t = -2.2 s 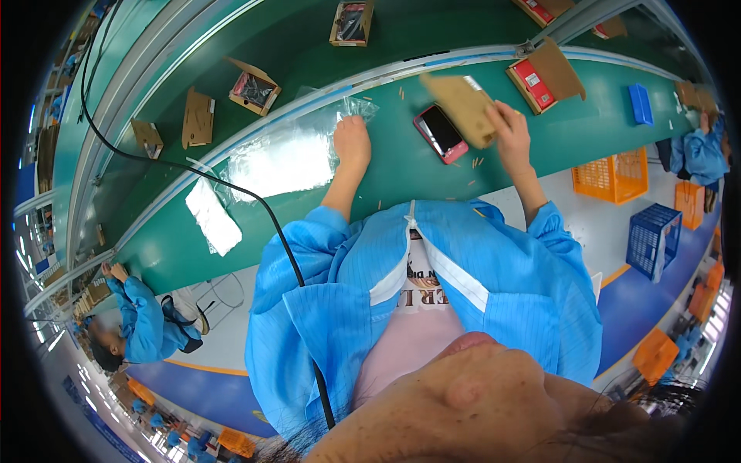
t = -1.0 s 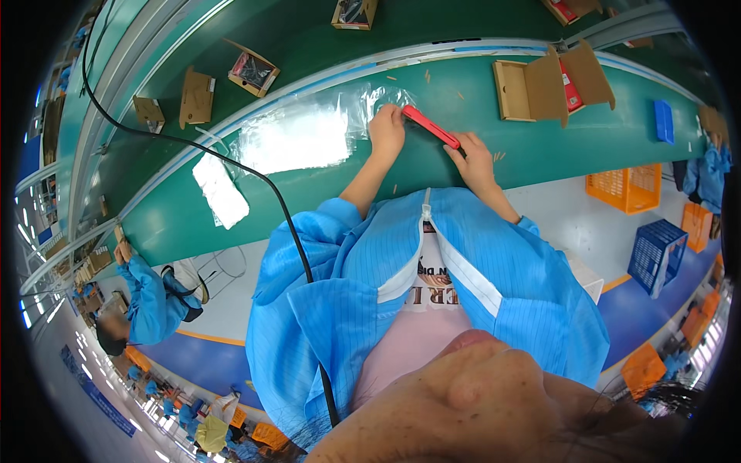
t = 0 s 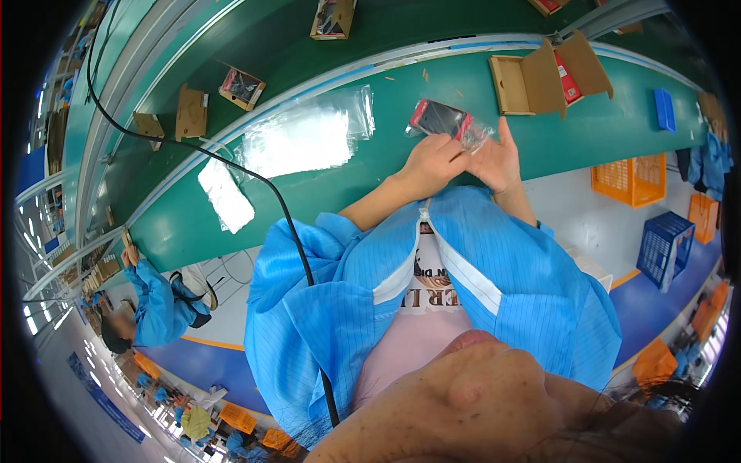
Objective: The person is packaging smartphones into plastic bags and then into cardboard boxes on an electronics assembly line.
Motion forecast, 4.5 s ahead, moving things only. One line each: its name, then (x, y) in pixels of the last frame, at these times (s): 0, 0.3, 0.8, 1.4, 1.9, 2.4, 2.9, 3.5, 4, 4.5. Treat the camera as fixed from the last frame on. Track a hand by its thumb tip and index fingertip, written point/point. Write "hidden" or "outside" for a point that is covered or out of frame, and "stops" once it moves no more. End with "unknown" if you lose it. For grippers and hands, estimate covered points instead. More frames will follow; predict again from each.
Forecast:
red smartphone: (441, 119) (449, 118) (401, 67) (444, 93) (437, 60) (374, 8) (374, 8) hidden hidden hidden
clear plastic bag: (447, 122) (446, 118) (400, 67) (441, 91) (437, 60) (374, 8) (374, 8) hidden hidden hidden
small cardboard box: (526, 83) (526, 83) (528, 82) (461, 87) (440, 48) (341, 14) stops
red smartphone: hidden hidden hidden hidden outside outside (483, 20) hidden hidden hidden
small cardboard box: hidden hidden hidden outside outside outside (495, 11) hidden hidden hidden
left hand: (458, 168)/(466, 160) (434, 136)/(429, 138) (411, 77)/(404, 67) (442, 106)/(426, 86) (427, 97)/(412, 76) (419, 106)/(410, 88) (422, 104)/(413, 87) (441, 131)/(433, 119) (442, 155)/(428, 144) (448, 163)/(433, 143)
right hand: (504, 117)/(464, 118) (462, 136)/(457, 137) (549, 103)/(556, 104) (473, 108)/(475, 105) (470, 65)/(470, 67) (524, 3)/(539, 20) (503, 23)/(509, 40) (413, 61)/(407, 65) (406, 54)/(399, 62) (464, 76)/(453, 80)

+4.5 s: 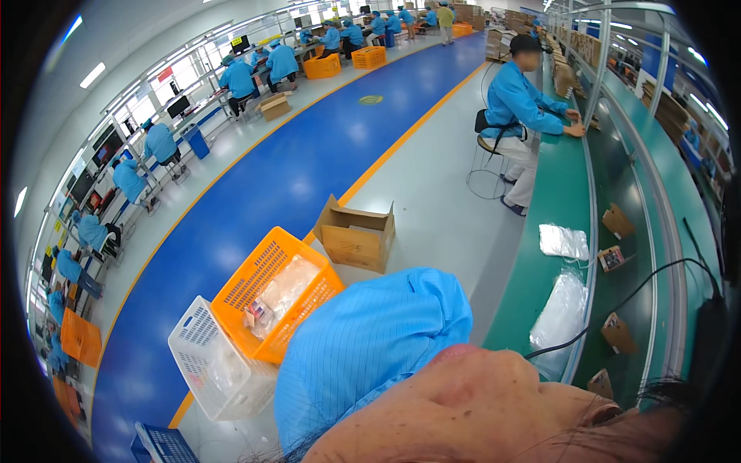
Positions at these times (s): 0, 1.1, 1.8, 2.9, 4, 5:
red smartphone: hidden hidden (512, 412) (524, 389) (554, 384) (574, 363)
clear plastic bag: hidden hidden hidden (562, 358) (561, 339) (586, 349)
small cardboard box: hidden (496, 428) outside outside outside (513, 462)
left hand: (479, 387)/(501, 386) (486, 382)/(500, 381) (505, 370)/(508, 373) (527, 372)/(526, 373) (525, 364)/(530, 362) (550, 385)/(552, 394)
right hand: (524, 430)/(521, 424) (478, 445)/(500, 441) (454, 440)/(445, 436) (503, 395)/(500, 396) (535, 411)/(537, 411) outside

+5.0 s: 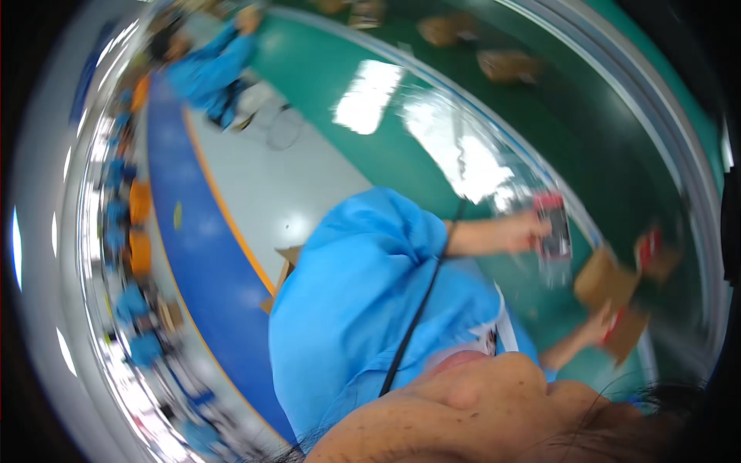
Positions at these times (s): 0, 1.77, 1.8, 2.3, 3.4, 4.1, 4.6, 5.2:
red smartphone: (552, 226) (582, 159) (530, 92) stops
clear plastic bag: (553, 237) (582, 159) (530, 92) stops
small cardboard box: (606, 281) (589, 163) (531, 93) stops
red smartphone: (648, 249) (648, 249) (648, 249) (638, 225) (564, 268) (535, 252) (542, 216) (568, 229)
clear plastic bag: hidden (545, 195) (545, 197) (527, 198) (523, 200) (523, 201) (537, 206) (560, 225)
small cardboard box: (656, 255) (656, 255) (656, 255) (636, 224) (607, 293) stops
left hand: (550, 224)/(561, 220) (528, 239)/(540, 230) (522, 241)/(533, 234) (509, 228)/(514, 227) (505, 224)/(506, 222) (514, 212)/(513, 211) (520, 231)/(529, 231) (544, 206)/(543, 213)
right hand: (609, 303)/(617, 305) (612, 206)/(621, 209) (615, 203)/(626, 207) (633, 235)/(626, 238) (546, 273)/(575, 263) (518, 268)/(523, 267) (521, 237)/(540, 232) (546, 244)/(546, 235)

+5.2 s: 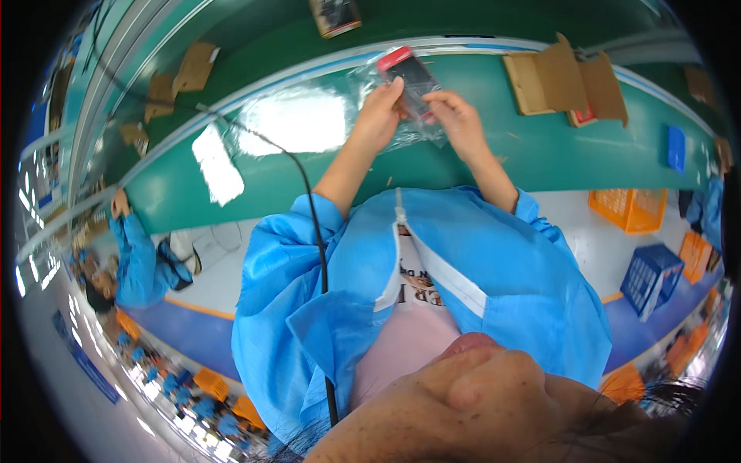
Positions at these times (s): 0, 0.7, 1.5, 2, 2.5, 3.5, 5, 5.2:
red smartphone: (410, 83) (477, 88) (420, 63) (385, 16) stops
clear plastic bag: (410, 86) (477, 88) (417, 65) (385, 16) stops
small cardboard box: (544, 80) (467, 72) (437, 51) (382, 24) stops
red smartphone: (584, 113) (584, 113) (584, 113) (584, 113) (584, 113) (584, 113) (434, 117) (437, 116)
clear plastic bag: hidden (376, 102) (376, 102) (376, 102) (387, 99) (385, 102) (413, 97) (433, 115)
small cardboard box: (601, 91) (601, 91) (601, 91) hidden hidden (568, 103) (575, 107) (575, 107)
left hand: (394, 83)/(404, 87) (449, 98)/(460, 81) (433, 111)/(429, 98) (412, 128)/(400, 125) (423, 122)/(411, 118) (399, 129)/(400, 118) (426, 141)/(431, 133) (437, 145)/(446, 135)
right hand: (432, 107)/(425, 100) (489, 103)/(491, 96) (495, 54)/(496, 55) outside (537, 42)/(534, 29) (567, 128)/(568, 134) (454, 137)/(452, 138) (480, 133)/(469, 135)

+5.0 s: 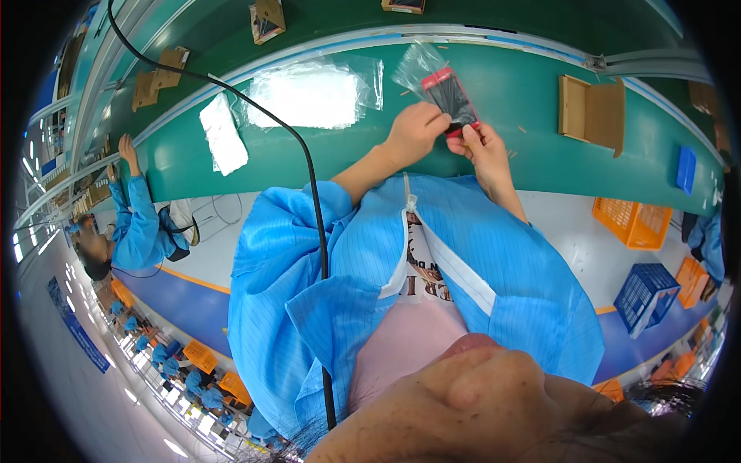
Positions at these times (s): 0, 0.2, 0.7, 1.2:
red smartphone: (450, 102) (453, 100) (452, 100) (443, 43)
clear plastic bag: (431, 79) (450, 98) (453, 99) (445, 41)
left hand: (440, 125)/(446, 118) (450, 130)/(460, 120) (441, 92)/(447, 98) (440, 57)/(435, 45)
right hand: (468, 124)/(466, 126) (495, 123)/(483, 125) (461, 134)/(459, 116) (606, 141)/(619, 149)

